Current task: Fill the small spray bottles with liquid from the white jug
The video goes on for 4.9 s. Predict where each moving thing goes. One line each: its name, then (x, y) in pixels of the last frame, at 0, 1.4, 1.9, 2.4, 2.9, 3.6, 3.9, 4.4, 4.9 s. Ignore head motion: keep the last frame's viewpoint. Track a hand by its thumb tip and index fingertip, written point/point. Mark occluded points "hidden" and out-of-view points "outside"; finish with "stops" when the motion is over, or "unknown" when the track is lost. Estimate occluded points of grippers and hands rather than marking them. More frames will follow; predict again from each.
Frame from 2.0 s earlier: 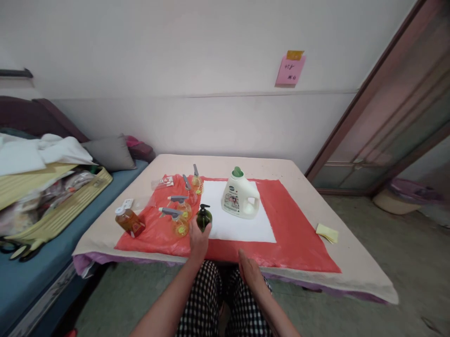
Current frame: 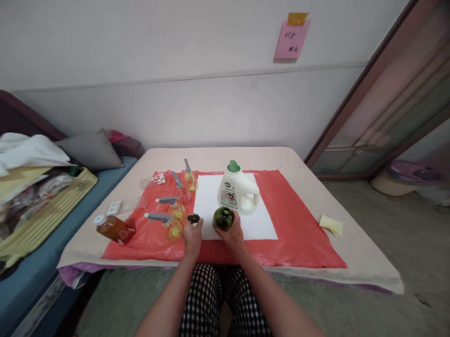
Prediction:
white jug with green spout: (238, 190) (270, 214) (277, 219) (277, 218) (278, 217) stops
left hand: (200, 217)/(197, 216) (203, 258)/(207, 250) (204, 258)/(207, 254) stops
right hand: (218, 228)/(232, 210) (256, 220)/(264, 195) (259, 222)/(261, 199) (259, 221)/(259, 196) (260, 219)/(258, 197) (259, 218)/(261, 205) stops

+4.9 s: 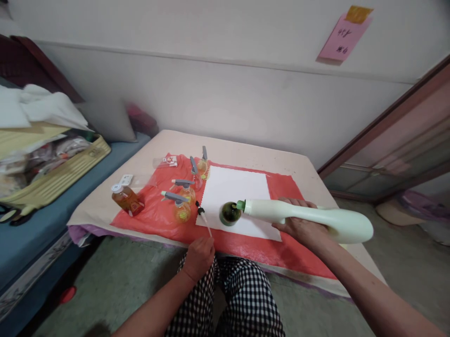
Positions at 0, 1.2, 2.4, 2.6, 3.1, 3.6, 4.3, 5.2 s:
white jug with green spout: (297, 218) (297, 218) (298, 218) (299, 218) (301, 218) (302, 218) (302, 218) (277, 204)

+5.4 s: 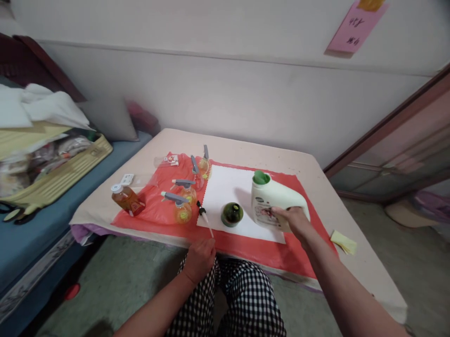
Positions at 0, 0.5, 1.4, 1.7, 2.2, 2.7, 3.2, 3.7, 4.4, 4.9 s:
dark green bottle: (232, 215) (232, 215) (231, 213) (231, 214) (237, 221) (243, 238) (240, 249) (242, 253) (246, 254) (251, 277)
black pump head with tube: (202, 210) (202, 210) (205, 192) (219, 186) (230, 202) (232, 216) (231, 222) (231, 226) (233, 227) (246, 232)
white jug with green spout: (277, 203) (262, 184) stops
left hand: (211, 244)/(214, 248) (212, 244)/(215, 246) (211, 196)/(198, 183) (230, 189)/(222, 182) (242, 209)/(236, 201) (237, 215)/(239, 212) (237, 224)/(235, 221) (242, 231)/(232, 218) (240, 229)/(238, 222) (242, 231)/(246, 217)
right hand: (271, 206)/(277, 211) (265, 197)/(267, 190) (227, 223)/(240, 204) (228, 222)/(239, 203) (233, 232)/(246, 207) (236, 252)/(254, 224) (233, 262)/(254, 236) (234, 265)/(257, 242) (239, 269)/(259, 241) (251, 298)/(258, 246)

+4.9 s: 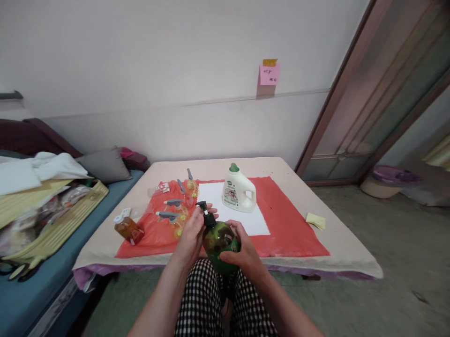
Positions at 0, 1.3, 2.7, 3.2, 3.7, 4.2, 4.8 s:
dark green bottle: (221, 247) (225, 260) (257, 233) (263, 181) (257, 183) stops
black pump head with tube: (207, 213) (211, 216) (253, 204) (268, 170) (258, 173) stops
left hand: (203, 213)/(210, 207) (212, 220)/(211, 205) (242, 216)/(239, 209) unknown
right hand: (219, 256)/(224, 226) (235, 246)/(218, 239) (268, 232)/(254, 218) (258, 184)/(267, 178) (263, 196)/(275, 193) (258, 246)/(264, 238) (242, 281)/(243, 269)

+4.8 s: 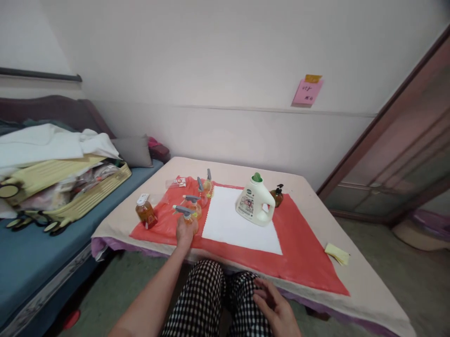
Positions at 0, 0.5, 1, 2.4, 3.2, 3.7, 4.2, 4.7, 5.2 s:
yellow clear spray bottle: (191, 223) (239, 285) (245, 305) hidden (198, 223) (198, 223) (198, 223) (192, 221) (242, 285)
grey spray head with tube: (183, 212) (216, 241) (217, 258) hidden (190, 211) (190, 211) (190, 211) (185, 210) (224, 257)
left hand: (195, 219)/(189, 216) (236, 276)/(233, 256) (237, 264)/(241, 271) unknown
right hand: (254, 293)/(254, 281) (254, 277)/(230, 275) (262, 291)/(236, 288) (260, 282)/(250, 281) (285, 252)/(276, 281) (277, 234)/(272, 263) (272, 248)/(267, 280) (265, 273)/(265, 311) (234, 311)/(246, 260)

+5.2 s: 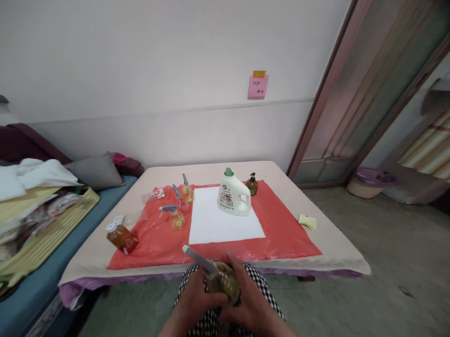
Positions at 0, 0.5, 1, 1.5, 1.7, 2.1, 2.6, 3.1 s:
yellow clear spray bottle: (224, 283) (227, 296) (229, 313) (220, 277) (216, 269) (227, 286) (224, 251) (223, 220)
grey spray head with tube: (201, 261) (201, 271) (194, 261) (192, 251) (187, 247) (202, 240) (171, 226) (175, 244)
left hand: (222, 291)/(220, 265) (219, 275)/(220, 268) (215, 268)/(217, 277) (208, 250)/(211, 256) (204, 244)/(206, 248) (216, 252)/(219, 263) (185, 221)/(189, 227) (188, 238)/(190, 241)
right hand: (223, 310)/(228, 256) (227, 309)/(221, 266) (239, 309)/(221, 264) (219, 300)/(214, 256) (211, 286)/(215, 254) (244, 291)/(213, 283) (226, 269)/(226, 243) (220, 225)/(227, 215)

